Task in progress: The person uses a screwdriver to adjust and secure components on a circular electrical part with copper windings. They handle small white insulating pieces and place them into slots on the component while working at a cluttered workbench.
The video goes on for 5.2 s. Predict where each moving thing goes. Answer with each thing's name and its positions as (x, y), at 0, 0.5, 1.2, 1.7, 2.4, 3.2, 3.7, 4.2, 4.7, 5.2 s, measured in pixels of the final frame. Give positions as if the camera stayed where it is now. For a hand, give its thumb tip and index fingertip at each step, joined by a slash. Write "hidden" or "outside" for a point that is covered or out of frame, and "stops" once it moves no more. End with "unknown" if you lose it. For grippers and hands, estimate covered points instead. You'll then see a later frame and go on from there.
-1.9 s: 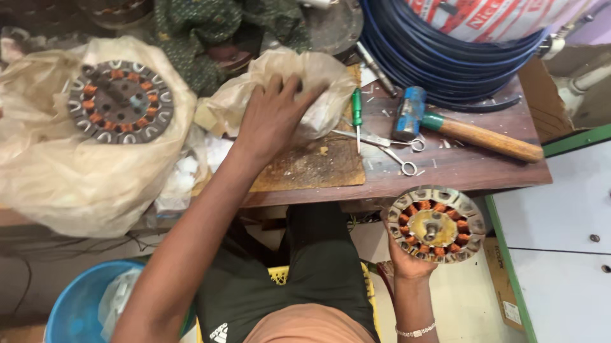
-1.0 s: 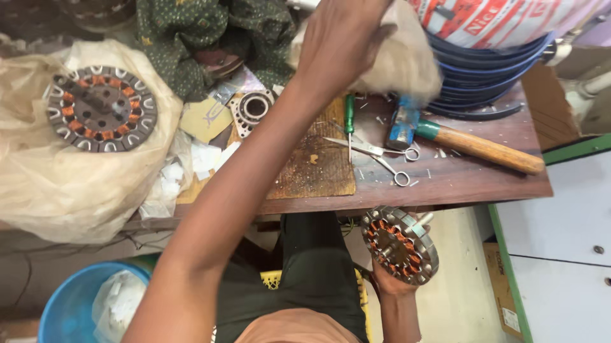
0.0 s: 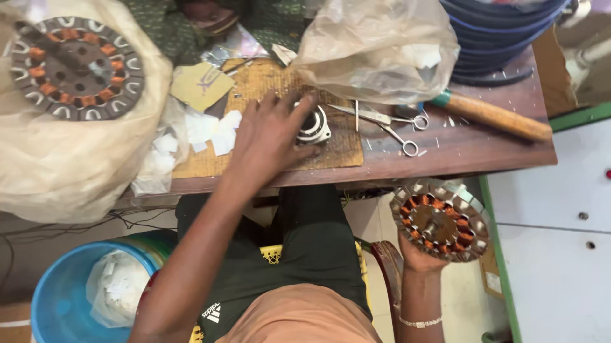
wound stator with copper coils and shaft: (439, 221) (353, 171) (297, 103) (297, 103) (297, 103) (287, 105) (292, 107) (252, 85) (268, 96) (278, 112)
square slotted metal core: (312, 125) (288, 127) hidden hidden hidden hidden hidden (281, 107) stops
round metal bearing ring: (309, 122) (284, 125) hidden hidden hidden hidden hidden (290, 112) stops
left hand: (314, 155)/(312, 96) (301, 159)/(281, 94) (204, 247)/(202, 243) (214, 250)/(214, 247) (220, 227)/(215, 218) (287, 92)/(278, 64) (298, 78)/(285, 62) (233, 14)/(225, 4) (264, 47)/(256, 33) (281, 92)/(278, 76)
right hand: (464, 213)/(448, 189) (400, 149)/(378, 146) (344, 94)/(348, 85) (419, 251)/(413, 249) (424, 243)/(415, 242) (414, 243)/(405, 242) (417, 255)/(408, 255) (414, 255)/(404, 255) (412, 257)/(403, 258) (409, 258)/(399, 259)

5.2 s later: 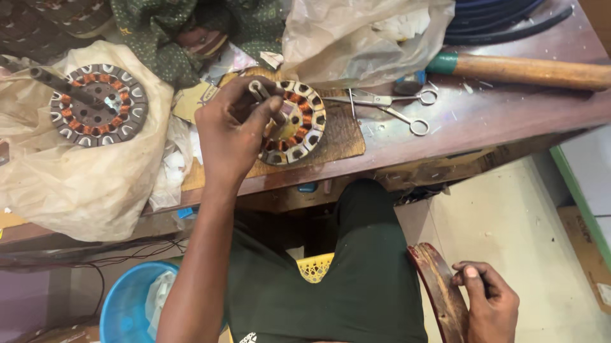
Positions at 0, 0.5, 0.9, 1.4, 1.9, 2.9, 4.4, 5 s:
wound stator with copper coils and shaft: (285, 123) (287, 124) (192, 97) (237, 177) (266, 179) (259, 191) (239, 111) (318, 96)
round metal bearing ring: (286, 116) (286, 116) (286, 116) (273, 118) (177, 201) (168, 240) hidden hidden
left hand: (276, 101)/(272, 87) (305, 103)/(289, 69) (156, 92)/(191, 51) (215, 172)/(222, 144) (244, 184)/(258, 163) (235, 188)/(248, 162) (162, 104)/(195, 73) (297, 61)/(287, 58)
right hand: (469, 268)/(458, 270) (466, 268)/(455, 268) (474, 247)/(465, 248) (299, 135)/(286, 86) (242, 205)/(223, 141) (241, 233)/(205, 189) (243, 160)/(222, 89) (316, 121)/(320, 76)

